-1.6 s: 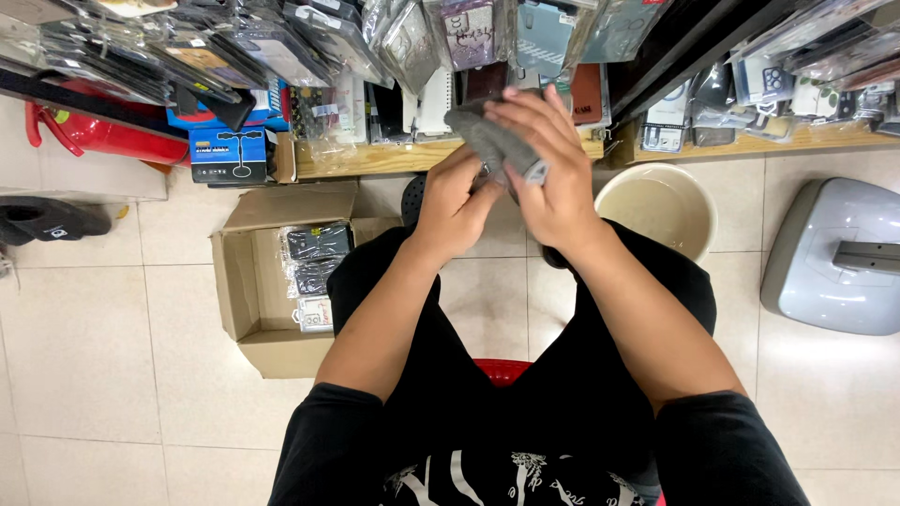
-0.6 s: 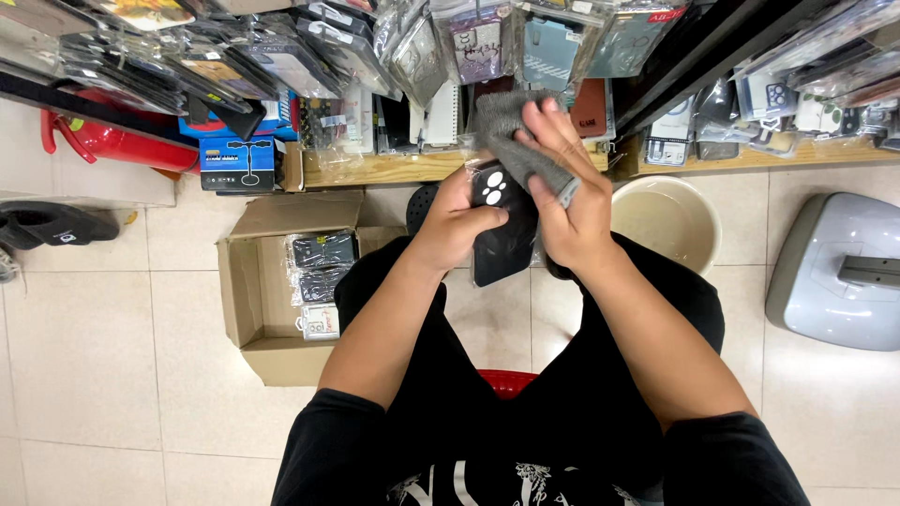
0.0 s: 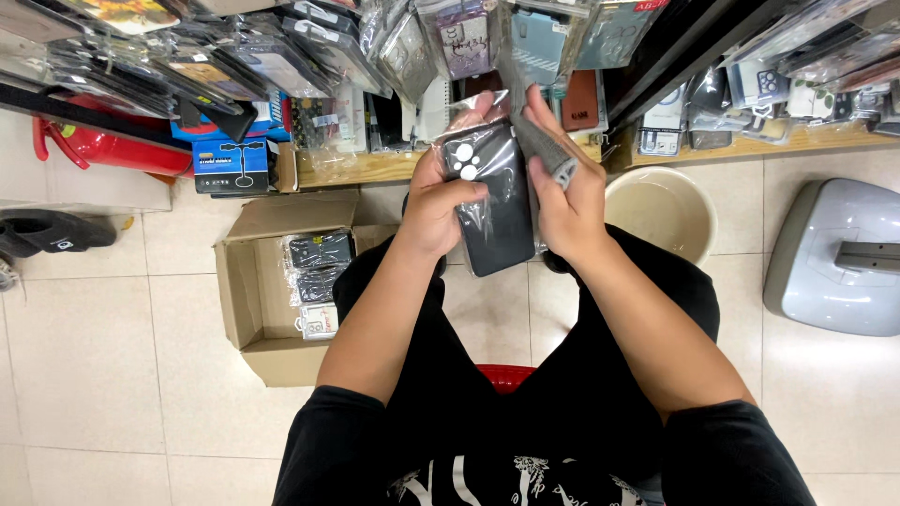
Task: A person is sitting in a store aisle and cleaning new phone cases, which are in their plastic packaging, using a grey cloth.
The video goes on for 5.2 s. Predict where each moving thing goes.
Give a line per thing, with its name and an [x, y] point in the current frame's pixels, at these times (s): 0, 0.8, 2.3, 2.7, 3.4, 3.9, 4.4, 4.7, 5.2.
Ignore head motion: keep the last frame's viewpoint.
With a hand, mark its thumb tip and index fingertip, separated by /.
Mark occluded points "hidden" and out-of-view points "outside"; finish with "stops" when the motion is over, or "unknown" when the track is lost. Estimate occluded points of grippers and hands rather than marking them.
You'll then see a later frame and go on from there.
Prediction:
grey cloth: [537, 138] [595, 105] [600, 100] [629, 88] [630, 93] [603, 93] [603, 100] stops
black phone case in clear plastic: [489, 197] [419, 198] [396, 132] [461, 144] [383, 147] [392, 133] [384, 131] stops
left hand: [486, 188]/[483, 107] [380, 140]/[398, 132] [360, 103]/[362, 98] [431, 130]/[447, 109] [359, 144]/[366, 125] [376, 135]/[386, 107] [427, 130]/[416, 125] [429, 119]/[416, 119] [433, 118]/[425, 125]
right hand: [537, 155]/[532, 108] [647, 79]/[632, 71] [654, 76]/[651, 75] [693, 64]/[680, 59] [692, 64]/[680, 61] [652, 66]/[647, 63] [650, 75]/[653, 75] [646, 76]/[651, 76] [650, 77]/[647, 70]

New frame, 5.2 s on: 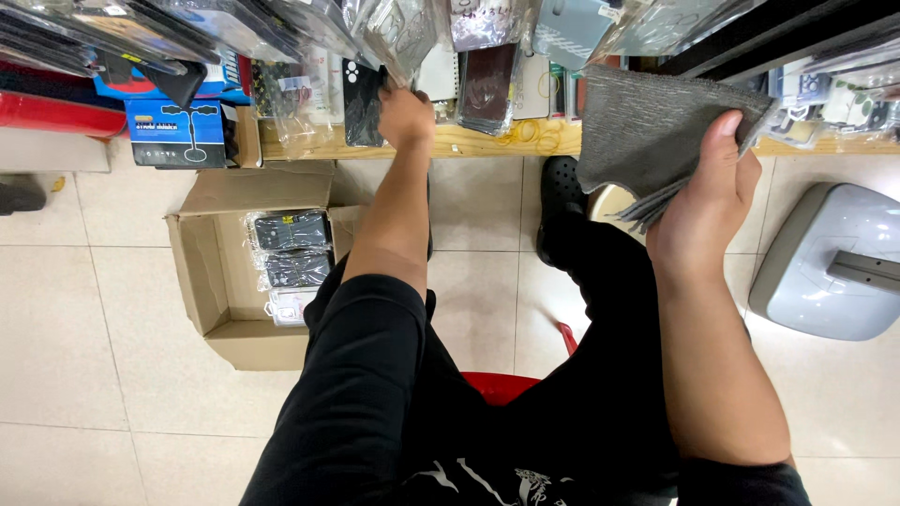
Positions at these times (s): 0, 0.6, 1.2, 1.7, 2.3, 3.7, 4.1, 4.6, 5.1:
grey cloth: [654, 138] [656, 131] [648, 130] [651, 125] [682, 98] [554, 191] [494, 241] [530, 214] [567, 204]
maroon phone case in clear plastic: [487, 86] [487, 86] [487, 86] [485, 83] [526, 187] hidden [471, 184] [415, 185] [507, 247]
left hand: [424, 92]/[414, 99] [467, 90]/[468, 83] [460, 87]/[463, 88] [449, 70]/[454, 75] [505, 199]/[514, 173] [468, 226]/[511, 176] [416, 186]/[425, 121] [408, 176]/[384, 101] [491, 224]/[496, 151]
right hand: [731, 123]/[718, 99] [733, 120]/[726, 102] [727, 116]/[719, 99] [733, 111]/[726, 99] [756, 92]/[723, 89] [491, 297]/[479, 192] [461, 337]/[428, 249] [581, 197]/[552, 189] [551, 283]/[565, 173]

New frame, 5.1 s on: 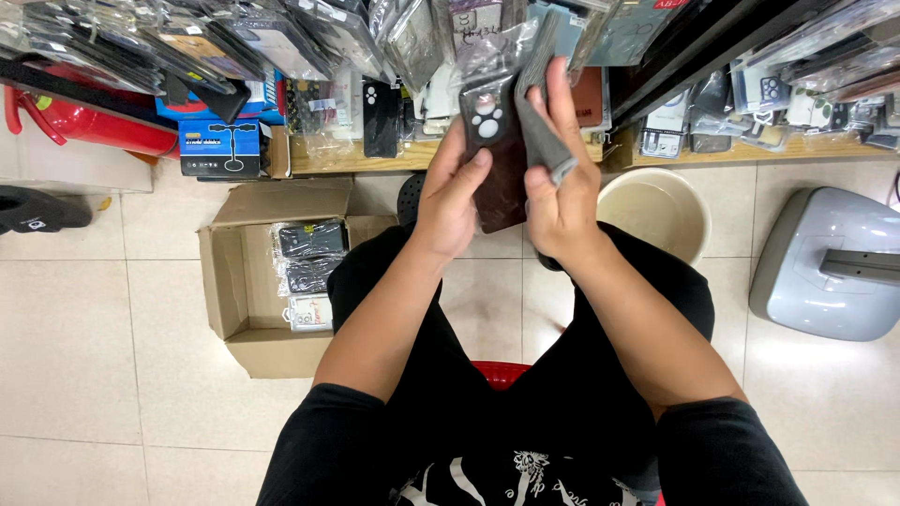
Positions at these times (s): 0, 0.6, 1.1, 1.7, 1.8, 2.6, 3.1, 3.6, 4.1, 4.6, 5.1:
grey cloth: [540, 112] [504, 175] [504, 182] [489, 188] [493, 182] [506, 153] [593, 109] [506, 130] [491, 166] [459, 210] [567, 152]
maroon phone case in clear plastic: [498, 152] [405, 93] [422, 102] [409, 91] [395, 88] [495, 125] [526, 167] [494, 175] [491, 141] [425, 123] [466, 161]
left hand: [487, 151]/[490, 100] [393, 107]/[371, 77] [454, 117]/[444, 92] [436, 108]/[416, 84] [426, 113]/[393, 81] [447, 146]/[499, 126] [509, 155]/[527, 116] [447, 148]/[505, 125] [430, 128]/[487, 117] [377, 108]/[431, 82] [467, 152]/[474, 92]
right hand: [532, 174]/[538, 93] [528, 183]/[501, 146] [505, 207]/[500, 156] [497, 192]/[505, 201] [528, 167]/[532, 203] [482, 211]/[468, 161] [584, 138]/[590, 83] [494, 176]/[478, 128] [475, 228]/[456, 171] [469, 274]/[431, 227] [590, 169]/[571, 150]

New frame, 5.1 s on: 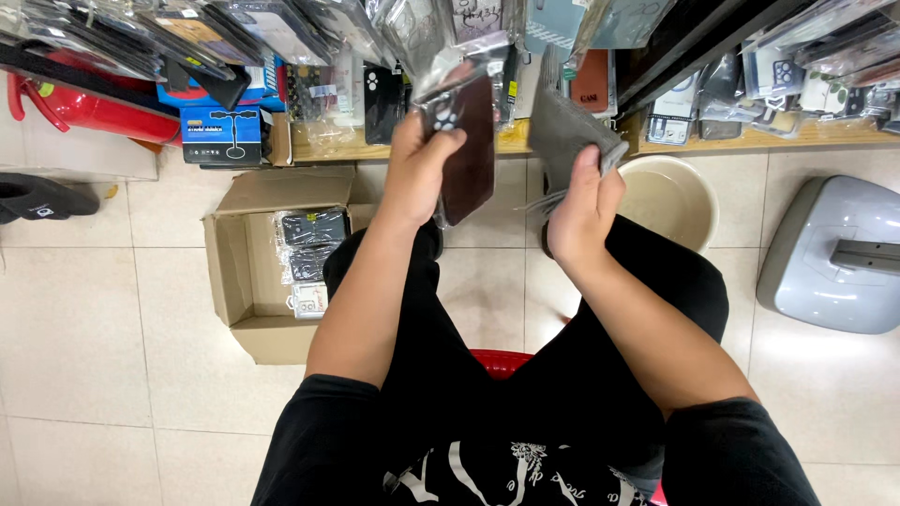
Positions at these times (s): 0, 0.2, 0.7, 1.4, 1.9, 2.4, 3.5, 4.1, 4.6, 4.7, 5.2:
grey cloth: [565, 138] [511, 136] [549, 134] [531, 136] [605, 98] [529, 140] [530, 123] [483, 170] [550, 122] [548, 123] [479, 187]
maroon phone case in clear plastic: [461, 148] [485, 192] [503, 160] [502, 166] [501, 170] hidden [492, 121] [454, 117] [520, 141] [521, 145] [467, 94]
left hand: [462, 138]/[469, 76] [492, 156]/[504, 148] [503, 171]/[523, 146] [502, 184]/[513, 179] [501, 169]/[513, 105] [504, 168]/[523, 121] [474, 135]/[502, 103] [376, 99]/[442, 68] [476, 145]/[525, 113] [485, 150]/[525, 119] [429, 114]/[449, 79]
right hand: [588, 156]/[570, 135] [517, 217]/[494, 148] [557, 139]/[539, 99] [526, 170]/[500, 129] [613, 132]/[608, 92] [492, 227]/[484, 151] [500, 182]/[507, 117] [448, 239]/[430, 185] [505, 201]/[505, 125] [508, 201]/[505, 127] [482, 259]/[455, 195]

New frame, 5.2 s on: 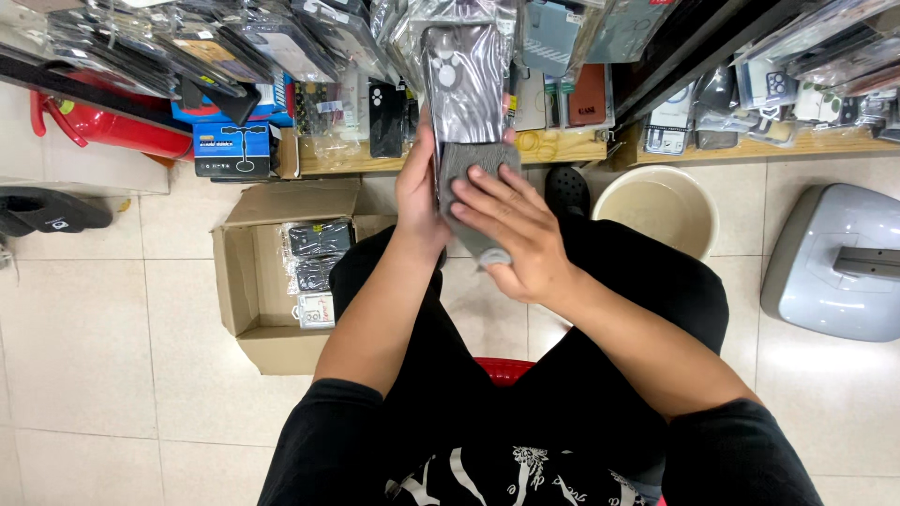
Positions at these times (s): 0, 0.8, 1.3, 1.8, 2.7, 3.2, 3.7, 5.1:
grey cloth: [478, 191] [480, 142] [449, 196] [490, 209] [468, 198] [541, 117] [612, 98] [471, 194]
maroon phone case in clear plastic: [465, 104] [481, 109] [421, 86] [402, 85] [447, 109] [509, 160] [512, 148] [475, 119]
left hand: [430, 122]/[449, 90] [416, 143]/[466, 117] [400, 122]/[396, 73] [359, 95]/[359, 52] [400, 125]/[458, 84] [499, 166]/[546, 150] [497, 182]/[502, 124] [416, 127]/[467, 124]
right hand: [481, 260]/[455, 200] [455, 240]/[429, 165] [449, 274]/[417, 222] [529, 178]/[515, 209] [456, 276]/[427, 211] [503, 195]/[496, 123] [646, 97]/[614, 83] [476, 270]/[436, 204]

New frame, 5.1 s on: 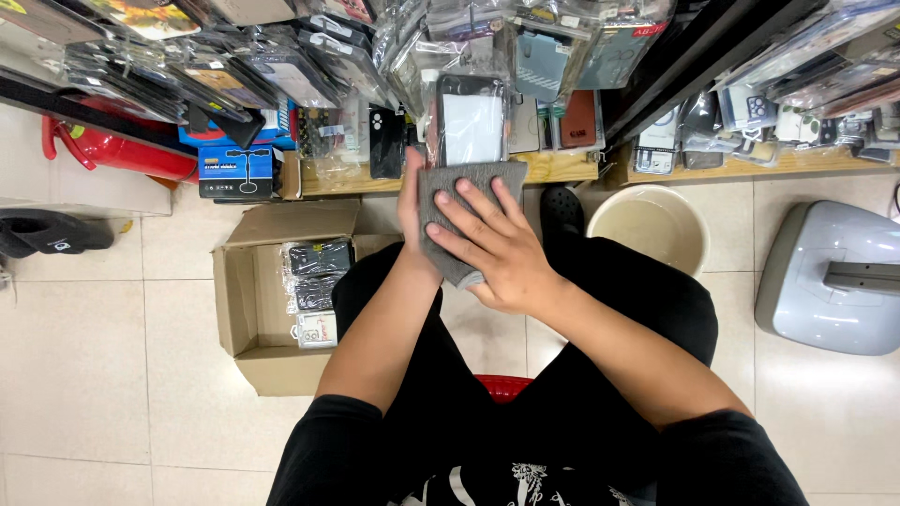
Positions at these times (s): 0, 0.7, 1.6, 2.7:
grey cloth: [467, 214] [561, 143] [529, 163] [535, 178]
maroon phone case in clear plastic: [471, 143] [522, 215] [505, 198] [498, 167]
left hand: [415, 151]/[463, 148] [517, 235]/[513, 163] [514, 200]/[524, 169] [506, 175]/[505, 144]
right hand: [472, 285]/[434, 223] [559, 186]/[556, 118] [543, 161]/[524, 129] [537, 165]/[521, 191]

